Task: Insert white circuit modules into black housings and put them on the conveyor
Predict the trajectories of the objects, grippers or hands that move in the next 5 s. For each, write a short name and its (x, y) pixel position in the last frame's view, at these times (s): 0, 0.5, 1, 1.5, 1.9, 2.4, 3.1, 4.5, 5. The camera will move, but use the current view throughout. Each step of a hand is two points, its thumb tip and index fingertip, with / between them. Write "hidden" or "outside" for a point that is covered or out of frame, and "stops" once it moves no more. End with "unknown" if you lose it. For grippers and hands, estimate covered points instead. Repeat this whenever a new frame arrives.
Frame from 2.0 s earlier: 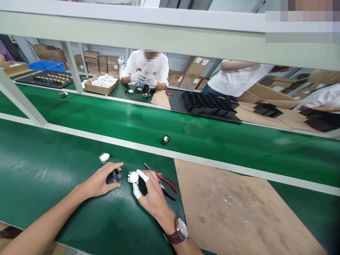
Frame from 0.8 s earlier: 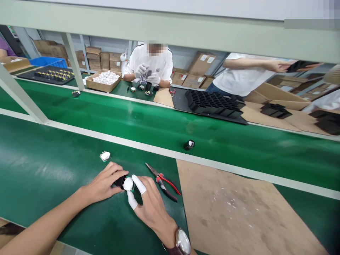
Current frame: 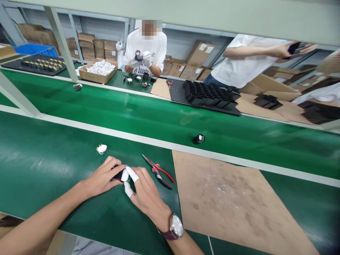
black plastic housing: (120, 174) (117, 176) (116, 177) (116, 179) stops
left hand: (123, 180)/(129, 167) (122, 180)/(128, 168) (121, 181)/(128, 170) (119, 183)/(126, 177) stops
right hand: (129, 180)/(124, 166) (127, 183)/(123, 178) (124, 182)/(120, 175) (124, 183)/(119, 177) (125, 183)/(121, 176) (126, 184)/(122, 177) (128, 183)/(126, 174) (127, 184)/(122, 175) (126, 184)/(122, 175)

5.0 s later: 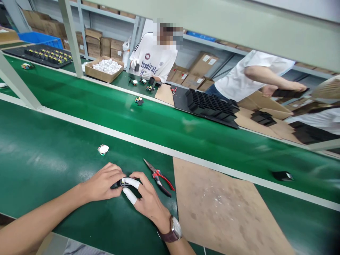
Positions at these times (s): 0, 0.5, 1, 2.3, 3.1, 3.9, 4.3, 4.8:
right hand: (128, 188)/(125, 179) (129, 188)/(124, 178) (130, 187)/(127, 182) (136, 183)/(136, 187) (132, 185)/(127, 179) (135, 185)/(130, 183) (140, 183)/(133, 178) (131, 186)/(127, 175)

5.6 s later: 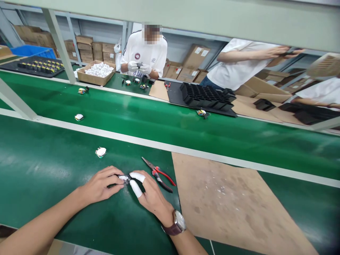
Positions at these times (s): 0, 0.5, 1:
black plastic housing: (121, 181) (108, 151) (105, 122)
white circuit module: (124, 178) (112, 149) (106, 121)
left hand: (122, 185)/(124, 185) (110, 153)/(113, 147) (106, 124)/(103, 117)
right hand: (134, 182)/(129, 175) (131, 181)/(132, 186) (132, 181)/(132, 187)

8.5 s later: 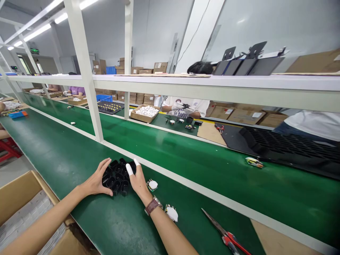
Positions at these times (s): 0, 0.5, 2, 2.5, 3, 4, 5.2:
black plastic housing: hidden hidden (146, 199) (159, 212) (160, 213) (161, 219) (165, 214)
white circuit module: (172, 213) (172, 213) (166, 214) (165, 219) (169, 225) (167, 224) (173, 228)
left hand: (113, 196)/(111, 160) (110, 190)/(109, 159) (145, 209)/(144, 211) (165, 220)/(171, 205) (173, 230)/(175, 205) (174, 235)/(174, 208) (161, 220)/(168, 194)
right hand: (128, 164)/(133, 158) (127, 162)/(126, 158) (175, 228)/(171, 209) (171, 239)/(170, 215) (179, 237)/(176, 209) (180, 238)/(178, 213) (189, 239)/(190, 217)

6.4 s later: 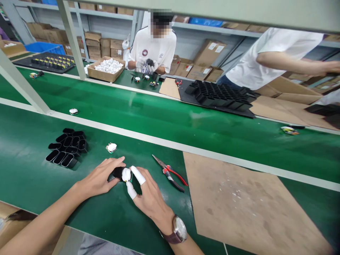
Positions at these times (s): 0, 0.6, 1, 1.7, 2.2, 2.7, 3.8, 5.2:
black plastic housing: (118, 173) (118, 173) (119, 174) (115, 178) (114, 178) (115, 179) (123, 176) (121, 181)
white circuit module: (126, 174) (126, 174) (126, 174) (122, 175) (122, 175) (123, 176) (125, 175) (121, 179)
white circuit module: (73, 111) (73, 111) (73, 111) (73, 111) (73, 111) (73, 111) (73, 111) (114, 160)
left hand: (117, 175)/(124, 157) (117, 176)/(125, 158) (119, 177)/(126, 160) (118, 181)/(124, 156) (117, 181)/(126, 156) (117, 180)/(126, 158) (120, 182)/(127, 159) (112, 163)/(121, 155)
right hand: (132, 182)/(131, 166) (132, 182)/(130, 166) (131, 182)/(128, 166) (126, 182)/(122, 173) (129, 182)/(120, 175) (130, 181)/(124, 173) (130, 182)/(124, 172) (128, 185)/(122, 178)

